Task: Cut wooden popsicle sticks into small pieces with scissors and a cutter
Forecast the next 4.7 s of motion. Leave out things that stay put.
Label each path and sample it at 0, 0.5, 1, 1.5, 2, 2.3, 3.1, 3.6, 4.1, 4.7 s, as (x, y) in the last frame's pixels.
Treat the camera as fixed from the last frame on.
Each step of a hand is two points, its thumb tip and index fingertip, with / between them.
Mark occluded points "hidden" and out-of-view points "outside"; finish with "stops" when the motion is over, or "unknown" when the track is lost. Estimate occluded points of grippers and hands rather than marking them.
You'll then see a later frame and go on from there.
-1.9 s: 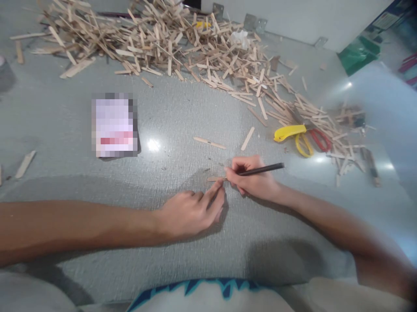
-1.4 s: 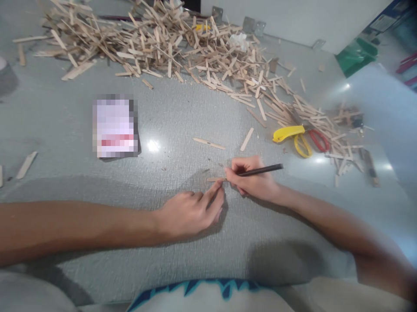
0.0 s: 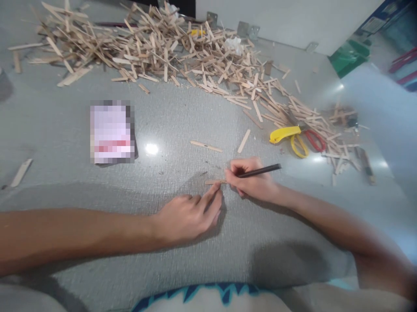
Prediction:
black pen: (256, 172) (257, 170) (257, 171) (257, 171) (258, 167) (250, 158) (194, 125) stops
yellow box cutter: (285, 133) (285, 133) (285, 133) (285, 133) (285, 133) (285, 133) (302, 133) (274, 171) (273, 178) (274, 181)
wooden popsicle stick: (218, 182) (218, 182) (218, 182) (218, 182) (219, 181) (222, 181) (228, 180) stops
left hand: (215, 207)/(219, 193) (215, 207)/(219, 193) (215, 208)/(218, 194) (215, 208)/(217, 194) (216, 207)/(218, 193) (218, 206)/(221, 192) (217, 203)/(227, 181) (222, 197)/(228, 178) (222, 201)/(231, 180) (222, 202)/(233, 180)
right hand: (223, 173)/(238, 184) (224, 172)/(238, 183) (224, 173)/(239, 184) (225, 174)/(240, 184) (223, 173)/(238, 183) (243, 146)/(238, 140) (279, 136)/(280, 132) (245, 157)/(235, 159) (232, 172)/(233, 174) (233, 172)/(233, 174)

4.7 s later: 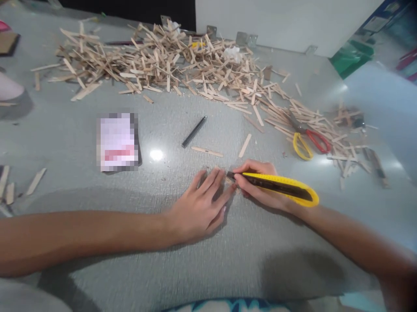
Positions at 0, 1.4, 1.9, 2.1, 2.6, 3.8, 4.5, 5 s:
yellow box cutter: (277, 186) (277, 199) (282, 200) (284, 200) (282, 197) (276, 197) (276, 203) (279, 204)
left hand: (225, 207)/(235, 185) (227, 217)/(240, 193) (226, 216)/(240, 194) (226, 216)/(239, 195) (224, 216)/(238, 190) (225, 217)/(238, 191) stops
right hand: (234, 177)/(235, 179) (235, 181)/(238, 188) (235, 182)/(243, 191) (236, 183)/(243, 192) (239, 178)/(238, 183) (233, 181)/(233, 184) (236, 181)/(238, 190) (237, 183)/(241, 192)

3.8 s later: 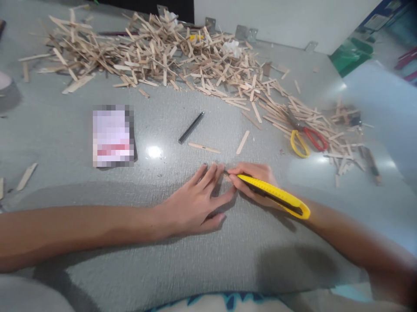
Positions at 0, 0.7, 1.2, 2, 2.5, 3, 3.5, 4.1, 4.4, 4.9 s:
yellow box cutter: (272, 193) (272, 199) (274, 200) (274, 192) (273, 192) (271, 198) (275, 198) (276, 189) (274, 185) (272, 187)
right hand: (230, 178)/(230, 180) (233, 178)/(235, 186) (233, 180)/(237, 189) (233, 176)/(232, 180) (231, 177)/(231, 179) (233, 178)/(233, 184) (235, 179)/(238, 188) (235, 174)/(237, 179) (232, 173)/(235, 179) (232, 175)/(233, 179)

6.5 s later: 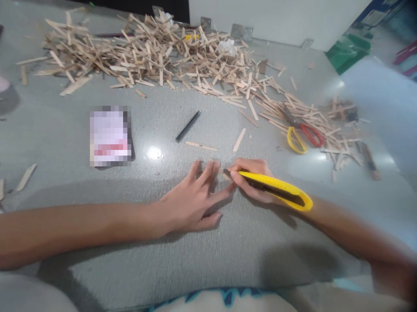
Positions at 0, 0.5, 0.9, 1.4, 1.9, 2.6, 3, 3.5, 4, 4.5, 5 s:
yellow box cutter: (272, 187) (269, 189) (268, 187) (267, 188) (268, 190) (273, 190) (278, 197) (270, 189) (268, 188) (267, 187) (268, 193)
right hand: (228, 175)/(236, 183) (229, 174)/(229, 177) (228, 174)/(227, 176) (229, 174)/(228, 177) (229, 174)/(230, 180) (231, 176)/(236, 184) (234, 176)/(233, 181) (229, 175)/(229, 177) (229, 175)/(228, 176) (229, 174)/(228, 176) (230, 175)/(230, 181)

